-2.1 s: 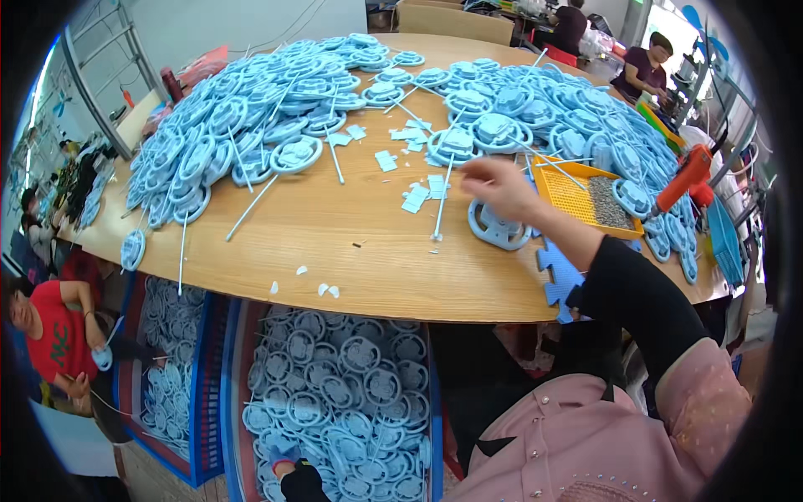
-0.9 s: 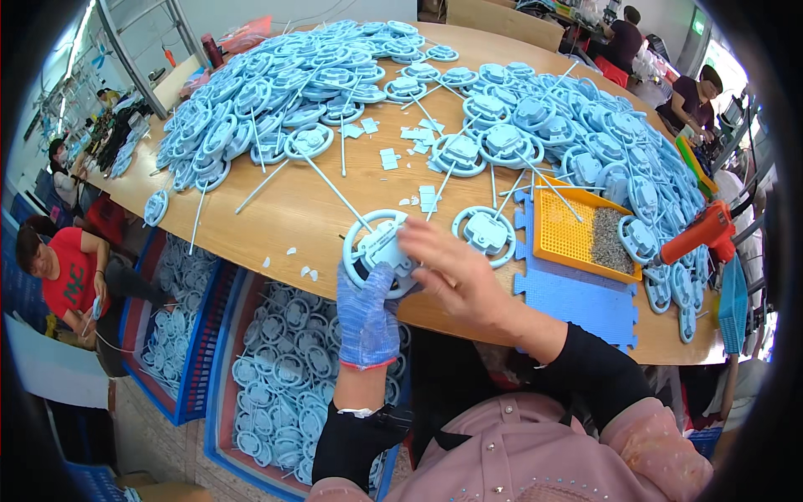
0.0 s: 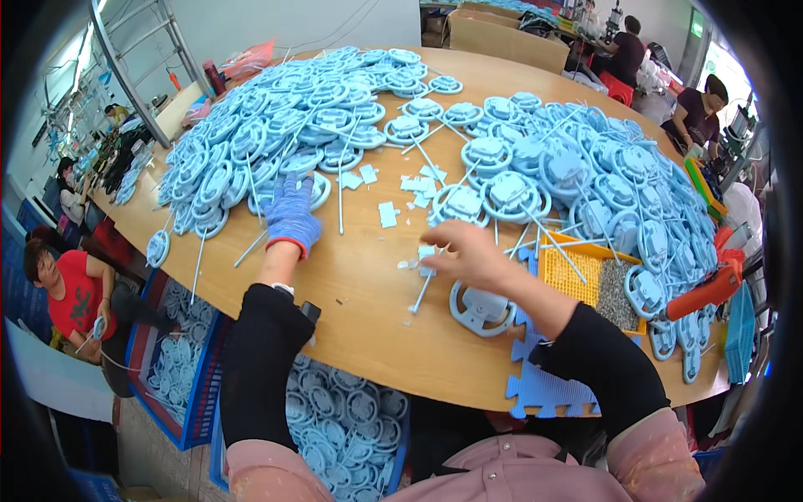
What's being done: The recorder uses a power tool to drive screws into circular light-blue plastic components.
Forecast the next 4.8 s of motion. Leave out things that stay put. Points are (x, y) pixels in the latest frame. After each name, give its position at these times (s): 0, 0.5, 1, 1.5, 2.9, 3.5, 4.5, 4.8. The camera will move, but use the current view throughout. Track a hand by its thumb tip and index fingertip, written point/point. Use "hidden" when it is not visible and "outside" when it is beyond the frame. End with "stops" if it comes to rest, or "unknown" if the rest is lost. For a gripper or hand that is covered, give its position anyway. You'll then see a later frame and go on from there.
light-blue plastic wheel with stick: (305, 192) (346, 210) (411, 278) (423, 293) (454, 221) (520, 189) stops
light-blue plastic wheel with stick: hidden hidden hidden hidden hidden (355, 141) (374, 247) (375, 254)
small light-blue cover plate: (427, 260) (433, 231) (442, 277) hidden hidden hidden hidden hidden
small light-blue cover plate: hidden hidden hidden hidden hidden (412, 183) (402, 232) (391, 215)
left hand: (309, 216)/(302, 179) (337, 208)/(341, 199) (386, 250)/(403, 248) (399, 258)/(416, 253) (411, 207)/(413, 201) (376, 162)/(360, 130) (373, 257)/(359, 231) (377, 245)/(348, 211)
right hand: (424, 256)/(428, 240) (449, 253)/(443, 240) (450, 262)/(437, 253) (430, 284)/(407, 272) (472, 209)/(471, 208) (417, 196)/(416, 182) (394, 227)/(399, 224) (388, 200)/(390, 196)

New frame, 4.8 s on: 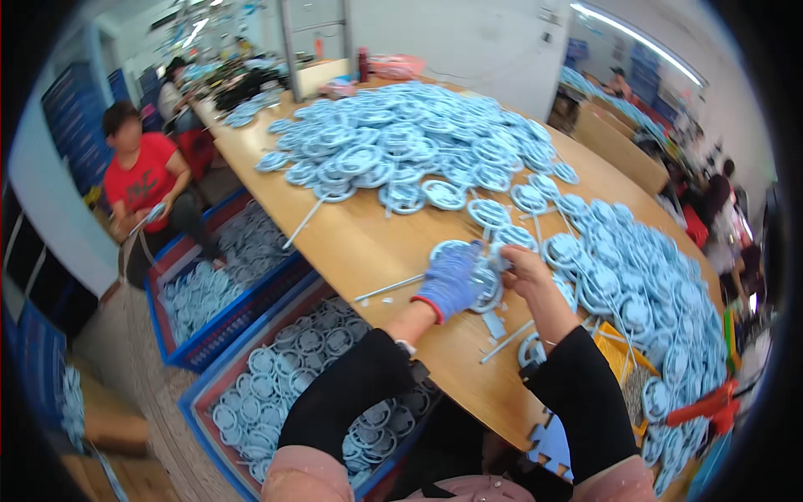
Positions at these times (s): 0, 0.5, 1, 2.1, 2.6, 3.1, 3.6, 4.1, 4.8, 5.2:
light-blue plastic wheel with stick: (479, 285) (535, 308) (500, 336) (590, 321) hidden hidden hidden hidden hidden hidden
small light-blue cover plate: (498, 261) (512, 289) (535, 339) hidden hidden hidden hidden hidden hidden hidden
left hand: (485, 279)/(474, 242) (527, 327)/(529, 252) (511, 350)/(508, 326) (594, 338)/(582, 285) (476, 467)/(479, 454) outside/(349, 498) (367, 492)/(381, 485) outside outside outside
right hand: (503, 249)/(504, 246) (581, 339)/(578, 333) (554, 335)/(552, 327) (601, 324)/(595, 322) outside outside outside outside outside outside

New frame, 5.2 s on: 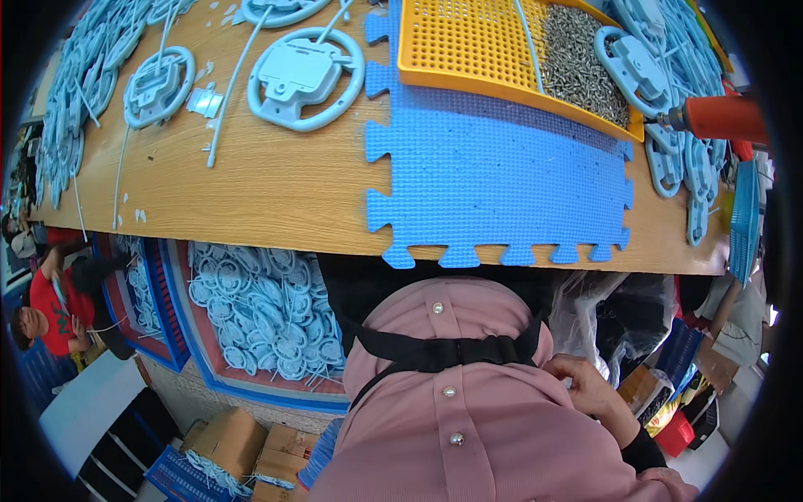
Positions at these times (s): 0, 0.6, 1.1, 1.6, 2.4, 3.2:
left hand: (347, 461)/(349, 447) (369, 391)/(366, 379) (397, 394)/(398, 357) (386, 385)/(397, 377) (349, 428)/(344, 390) (399, 330)/(382, 314)
right hand: (544, 392)/(542, 381) (554, 388)/(560, 388) (522, 373)/(533, 363) (544, 343)/(540, 335) (530, 418)/(523, 394) (413, 327)/(390, 293)

